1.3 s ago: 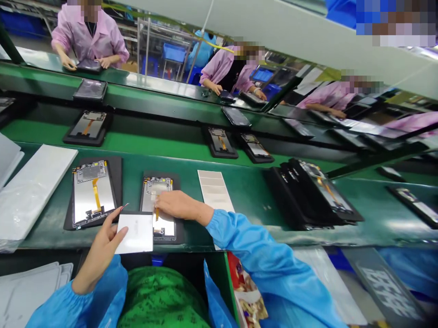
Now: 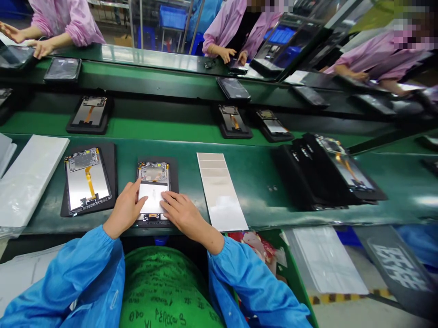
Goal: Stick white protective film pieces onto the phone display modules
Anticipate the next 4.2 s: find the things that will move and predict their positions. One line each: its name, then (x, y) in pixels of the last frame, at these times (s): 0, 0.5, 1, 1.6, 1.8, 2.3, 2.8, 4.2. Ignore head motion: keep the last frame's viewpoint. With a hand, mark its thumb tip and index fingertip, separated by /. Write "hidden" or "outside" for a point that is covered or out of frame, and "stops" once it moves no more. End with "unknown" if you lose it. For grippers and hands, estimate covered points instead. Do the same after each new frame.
display module with orange cable on black pad: (153, 192) (153, 192) (153, 192) (153, 192) (153, 192) (153, 192) (153, 192) (199, 119)
display module with orange cable on black pad: (232, 119) (232, 119) (232, 119) (232, 119) (232, 119) (232, 119) (232, 119) (271, 117)
flat white rectangular piece with black edge: (153, 199) (153, 199) (154, 198) (154, 199) (154, 198) (154, 198) (154, 199) (201, 121)
left hand: (145, 195)/(144, 179) (145, 196)/(145, 180) (145, 195)/(144, 181) (146, 196)/(143, 181) (146, 195)/(143, 181) (146, 195)/(142, 181) (145, 196)/(143, 182) (184, 123)/(177, 119)
right hand: (166, 214)/(160, 205) (167, 214)/(162, 205) (168, 213)/(161, 205) (167, 213)/(162, 204) (167, 213)/(162, 204) (167, 213)/(162, 204) (168, 213)/(161, 204) (276, 117)/(280, 125)

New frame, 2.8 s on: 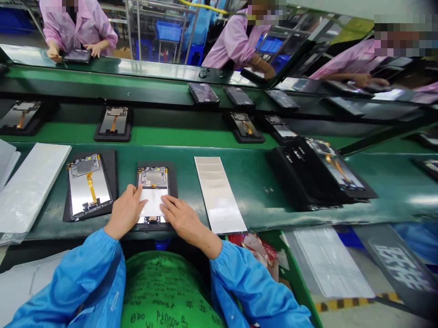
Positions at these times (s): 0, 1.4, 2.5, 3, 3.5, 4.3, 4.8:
display module with orange cable on black pad: (153, 196) (196, 125) (208, 128) stops
display module with orange cable on black pad: (244, 126) (260, 124) (166, 194) stops
flat white rectangular piece with black edge: (153, 202) (199, 127) (209, 131) stops
left hand: (144, 200)/(143, 187) (181, 130)/(174, 126) (156, 209)/(150, 190) (213, 241)/(223, 231) (208, 241)/(220, 230) (213, 229)/(220, 224) (214, 237)/(217, 224)
right hand: (167, 217)/(160, 208) (266, 123)/(271, 130) (196, 206)/(194, 197) (218, 208)/(213, 205) stops

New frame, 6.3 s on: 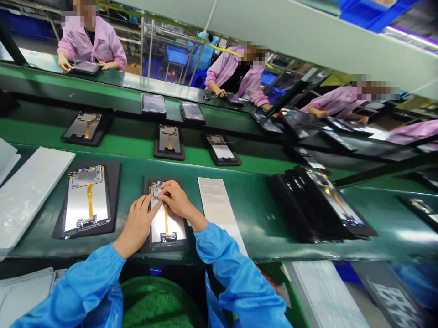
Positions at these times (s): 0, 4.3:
left hand: (148, 213)/(161, 202) (92, 223)/(93, 204)
right hand: (159, 196)/(161, 198) (182, 265)/(179, 253)

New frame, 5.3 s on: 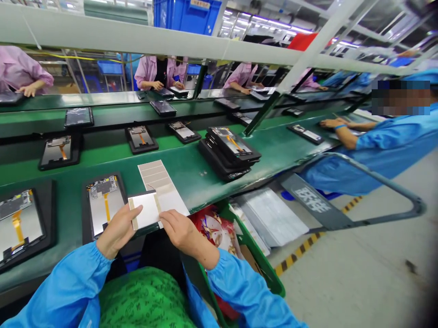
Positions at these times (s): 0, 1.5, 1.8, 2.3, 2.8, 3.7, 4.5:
flat white rectangular piece with black edge: (145, 210) (158, 210) (155, 208) (166, 221) (157, 219) (71, 243) (103, 210)
tan adhesive liner strips: (158, 209) (155, 211) (150, 215) (168, 213) hidden hidden hidden
left hand: (147, 205)/(149, 197) (152, 199)/(159, 195) (153, 199)/(155, 197) (162, 210)/(167, 202) (152, 208)/(158, 199) (50, 249)/(51, 235) (93, 209)/(89, 205)
right hand: (165, 224)/(159, 223) (164, 226)/(154, 225) (155, 230)/(152, 233) (177, 211)/(175, 213) (193, 237)/(189, 221) (110, 221)/(105, 211) (109, 189)/(103, 187)

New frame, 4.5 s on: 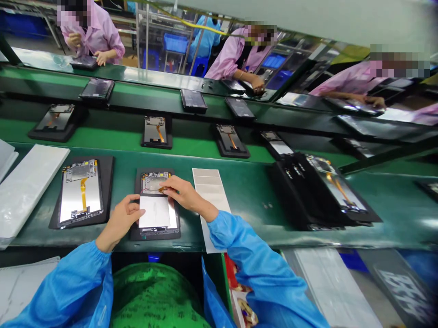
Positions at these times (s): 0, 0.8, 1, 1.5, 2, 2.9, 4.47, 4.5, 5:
display module with orange cable on black pad: (230, 138) (230, 138) (230, 138) (230, 138) (230, 138) (230, 138) (266, 119) (259, 122) (158, 207)
flat white rectangular piece with black edge: (154, 211) (160, 209) (160, 209) (161, 208) (160, 209) (161, 210) (172, 136) stops
white backing sheet with film strips: (213, 206) (213, 206) (213, 206) (213, 206) (213, 206) (213, 206) (213, 206) (213, 206) (203, 230)
left hand: (147, 209)/(141, 198) (151, 208)/(145, 197) (151, 206)/(145, 196) (151, 207)/(146, 196) (147, 207)/(146, 197) (146, 209)/(130, 190) (198, 158)/(193, 151) (206, 163)/(199, 155) (150, 202)/(148, 188)
right hand: (166, 191)/(160, 186) (166, 214)/(158, 206) (167, 212)/(159, 203) (167, 212)/(160, 204) (168, 212)/(159, 204) (172, 209)/(164, 193) (262, 151)/(269, 135) (256, 155)/(263, 137) (196, 234)/(194, 221)

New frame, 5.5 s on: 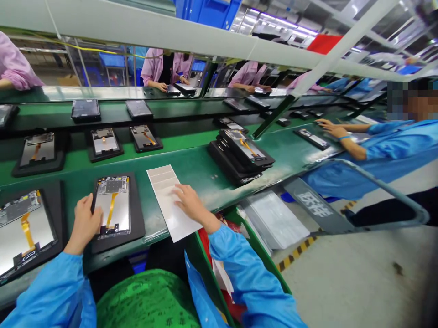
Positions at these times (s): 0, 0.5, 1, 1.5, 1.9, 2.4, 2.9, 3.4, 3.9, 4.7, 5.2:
small translucent film piece: hidden hidden hidden hidden (172, 206) (173, 207) (116, 196) (108, 197) (108, 195) hidden hidden
left hand: (99, 205)/(94, 193) (153, 223)/(164, 207) (154, 223)/(163, 209) (156, 223)/(163, 210) (155, 222)/(162, 208) (155, 222)/(162, 208) (108, 223)/(117, 210) (98, 213)/(109, 199) (103, 207)/(110, 194) (108, 205)/(112, 196) outside
right hand: (175, 203)/(170, 194) (169, 212)/(164, 209) (169, 213)/(165, 209) (169, 214)/(165, 209) (168, 215)/(165, 214) (170, 208)/(168, 210) (115, 194)/(117, 194) (112, 191)/(113, 193) (112, 191)/(112, 192) (113, 188)/(114, 186) unknown

